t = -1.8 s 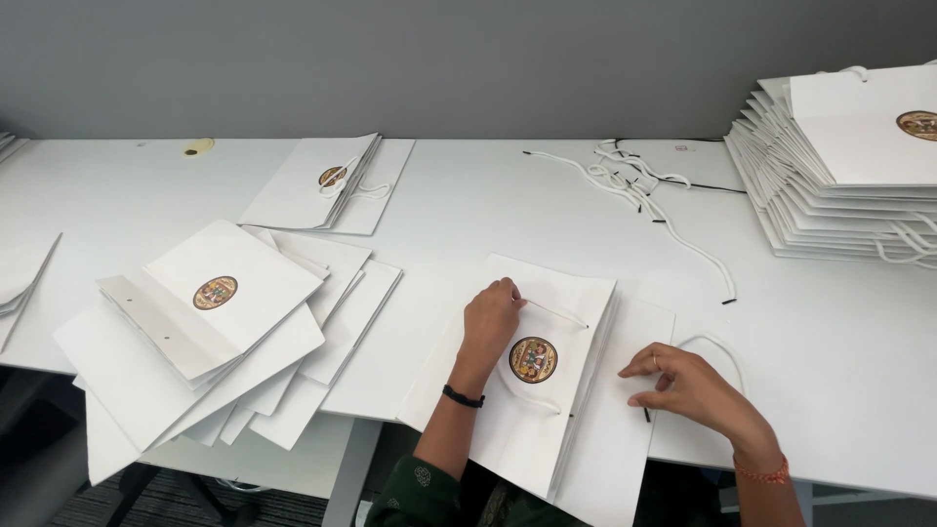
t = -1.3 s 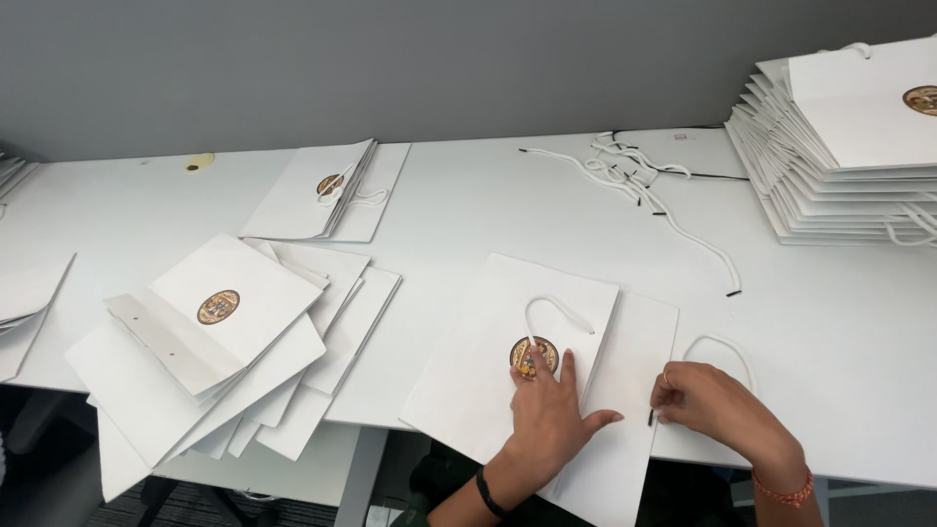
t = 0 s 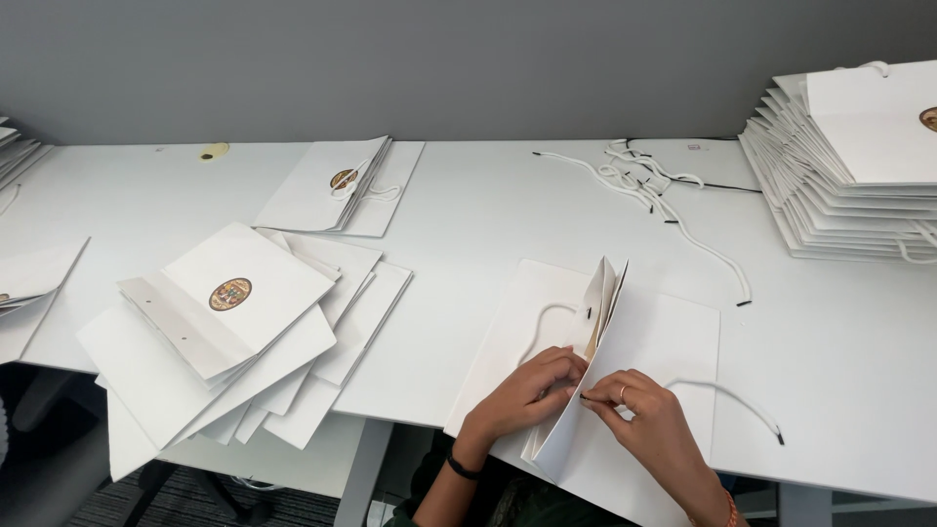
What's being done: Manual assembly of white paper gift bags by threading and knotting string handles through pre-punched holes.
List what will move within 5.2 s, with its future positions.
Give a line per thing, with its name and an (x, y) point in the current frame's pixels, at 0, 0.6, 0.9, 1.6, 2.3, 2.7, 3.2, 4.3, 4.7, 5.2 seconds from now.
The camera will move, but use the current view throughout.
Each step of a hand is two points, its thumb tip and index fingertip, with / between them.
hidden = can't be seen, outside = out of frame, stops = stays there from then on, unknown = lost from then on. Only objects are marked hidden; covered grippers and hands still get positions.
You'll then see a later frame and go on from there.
white paper gift bag with logo: (589, 381) (588, 381) (587, 381) (592, 385) (598, 390) (604, 398) stops
white string handle with black tips: (695, 385) (697, 387) (682, 389) (769, 378) (701, 387) (671, 414) (670, 411) (671, 418) (666, 428) (680, 393)
left hand: (573, 390)/(577, 388) (571, 400)/(578, 409) (567, 364)/(582, 399) (600, 335)/(577, 383) (581, 331)/(601, 302) (613, 349)/(617, 336) (610, 349)/(607, 327) (609, 350)/(606, 333) (606, 340)/(607, 337) (606, 337)/(603, 291)
right hand: (588, 405)/(587, 397) (595, 414)/(592, 393) (641, 395)/(638, 366) (876, 351)/(863, 346) (739, 349)/(736, 326) (644, 346)/(643, 338) (644, 342)/(643, 336) (625, 347)/(623, 332) (634, 351)/(609, 323) (684, 350)/(655, 327)

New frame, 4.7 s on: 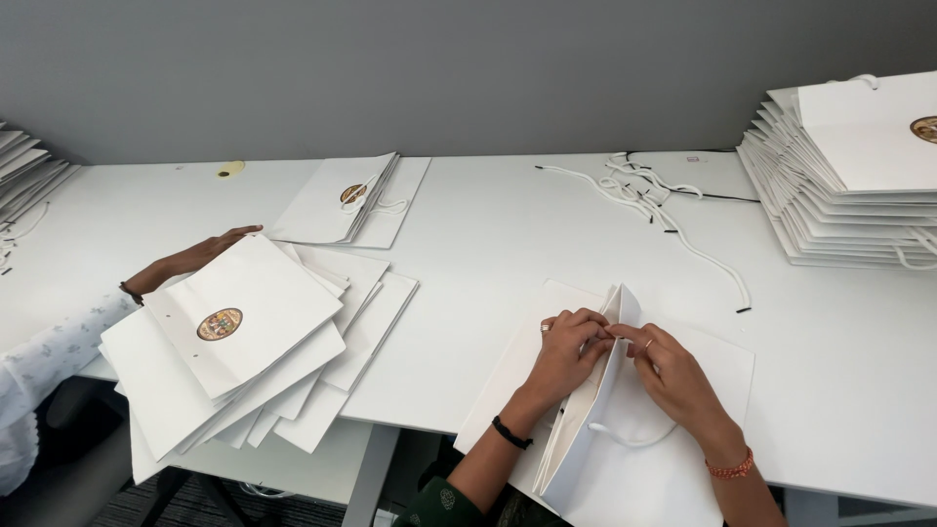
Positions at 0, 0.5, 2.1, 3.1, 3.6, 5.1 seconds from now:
white paper gift bag with logo: (608, 403) (606, 400) (593, 404) (883, 98) (869, 122) (869, 122)
white paper gift bag with logo: (223, 328) (223, 328) (223, 328) (223, 328) (223, 328) (241, 309)
stack of white paper bags: (228, 372) (228, 372) (228, 372) (228, 372) (228, 372) (238, 338)
white string handle with black tips: (669, 429) (681, 394) (694, 409) (847, 252) (933, 165) (933, 165)
left hand: (608, 342)/(609, 339) (608, 339)/(604, 293) (641, 384)/(645, 344) (475, 337)/(454, 301) (486, 335)/(460, 301) (204, 399)/(182, 409)
right hand: (636, 353)/(611, 326) (686, 351)/(657, 329) (664, 366)/(677, 383) (910, 126)/outside (741, 217)/(767, 183) (698, 280)/(714, 263)

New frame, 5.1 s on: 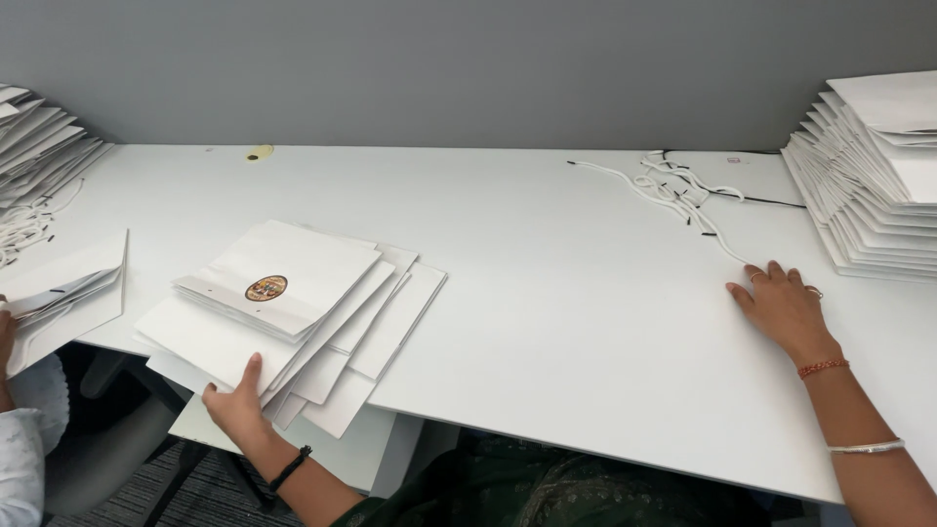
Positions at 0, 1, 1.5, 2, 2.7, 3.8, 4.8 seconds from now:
white paper gift bag with logo: (268, 297) (621, 319) (645, 325) (649, 344) (629, 356) stops
stack of white paper bags: (263, 325) (600, 345) (615, 350) (607, 384) (595, 390) stops
white string handle with black tips: (717, 234) (717, 234) (747, 265) (765, 256) (762, 259) (721, 260) (718, 251)
left hand: (229, 384)/(207, 393) (692, 406)/(717, 416) (553, 263)/(520, 235) (528, 332)/(481, 335) (668, 319)/(645, 313) (652, 306)/(646, 308) (655, 304)/(649, 309)
right hand: (732, 288)/(750, 270) (730, 295)/(747, 274) (760, 287)/(753, 274) (788, 274)/(772, 263) (774, 306)/(770, 294) (665, 310)/(661, 303) (666, 309)/(672, 301)

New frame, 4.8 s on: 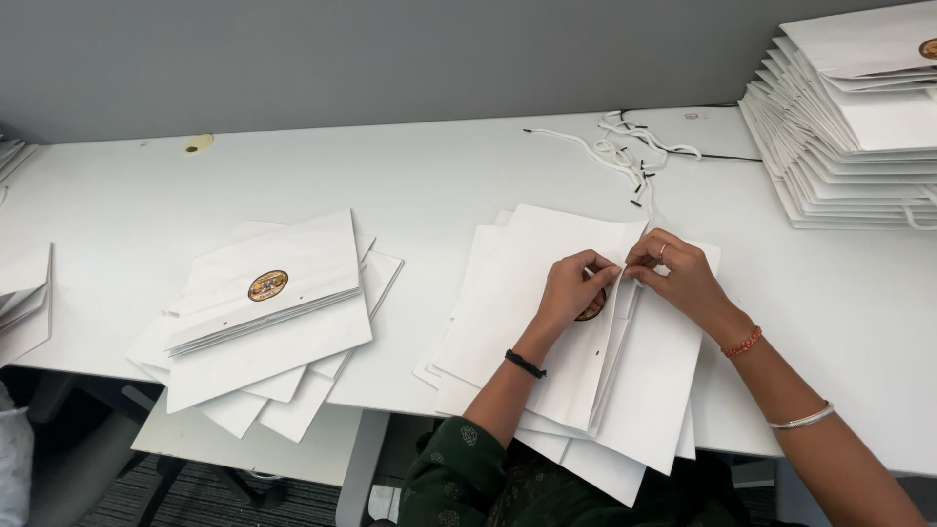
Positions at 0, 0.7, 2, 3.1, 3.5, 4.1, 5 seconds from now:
white paper gift bag with logo: (575, 329) (572, 324) (571, 325) (568, 324) (569, 325) (579, 320) (608, 304)
white string handle with black tips: (649, 217) (542, 242) (559, 284) (550, 293) (534, 299) (539, 271) (539, 271)
white string handle with black tips: hidden (636, 148) (636, 148) (636, 148) (636, 148) (636, 148) (679, 160)
left hand: (617, 270)/(612, 275) (444, 215)/(452, 214) (606, 343)/(595, 333) (593, 347)/(588, 334) (551, 331)/(547, 328) (633, 346)/(594, 303) (569, 301)/(578, 288)
right hand: (627, 273)/(633, 266) (630, 278)/(619, 262) (623, 295)/(623, 261) (616, 343)/(626, 345) (624, 338)/(667, 325) (661, 204)/(660, 192) (737, 164)/(741, 156)

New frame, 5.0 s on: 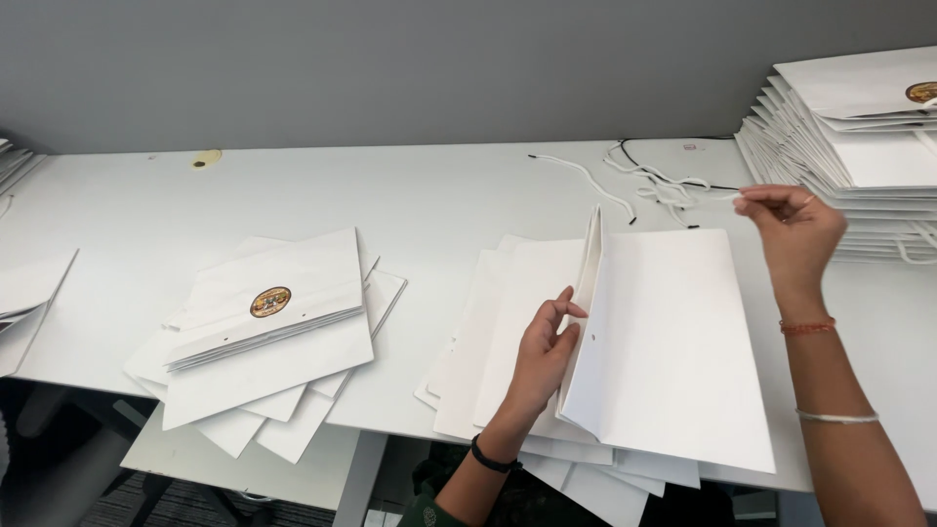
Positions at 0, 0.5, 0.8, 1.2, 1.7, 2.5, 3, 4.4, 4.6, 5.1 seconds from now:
white paper gift bag with logo: (615, 337) (604, 338) (601, 338) (599, 338) (601, 336) (603, 339) (602, 341) (602, 355) stops
white string handle with black tips: (685, 193) (670, 304) (663, 310) (662, 312) (654, 316) (643, 290) (684, 287) (633, 337) stops
left hand: (574, 332)/(584, 319) (561, 345)/(565, 345) (564, 343)/(570, 336) (560, 346)/(569, 339) (557, 352)/(567, 334) (554, 339)/(564, 348) (568, 356)/(571, 340) (583, 378)/(603, 337) stops
right hand: (742, 199)/(746, 191) (590, 350)/(584, 344) (584, 343)/(581, 340) (584, 341)/(578, 331) (576, 351)/(561, 339) (664, 274)/(659, 270) (785, 238)/(774, 237) (615, 279)/(612, 268) (613, 282)/(607, 272) (621, 282)/(599, 264)

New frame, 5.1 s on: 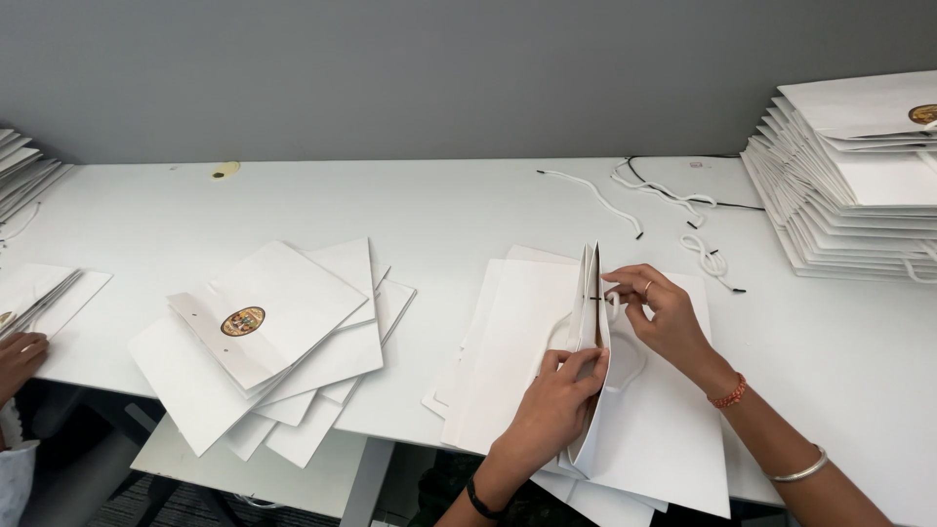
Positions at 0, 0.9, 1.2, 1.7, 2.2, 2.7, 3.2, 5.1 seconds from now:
white paper gift bag with logo: (603, 372) (585, 376) (572, 373) (576, 368) (556, 365) (539, 369) (535, 372) (889, 142)
white string handle with black tips: (553, 331) (553, 331) (553, 331) (553, 331) (553, 331) (527, 332) (588, 354) (916, 138)
white string handle with black tips: (641, 354) (646, 350) (640, 350) (631, 342) (681, 308) (628, 339) (635, 332) outside
left hand: (593, 396)/(611, 359) (610, 410)/(624, 374) (602, 407)/(624, 384) (582, 388)/(605, 379) (579, 390)/(600, 383) (580, 377)/(520, 331) (610, 409)/(594, 352) (581, 426)/(605, 419)
right hand: (627, 298)/(606, 279) (624, 308)/(618, 306) (626, 325)/(621, 299) (631, 331)/(623, 283) (681, 300)/(684, 302) (618, 337)/(590, 294) (626, 349)/(599, 317) unknown

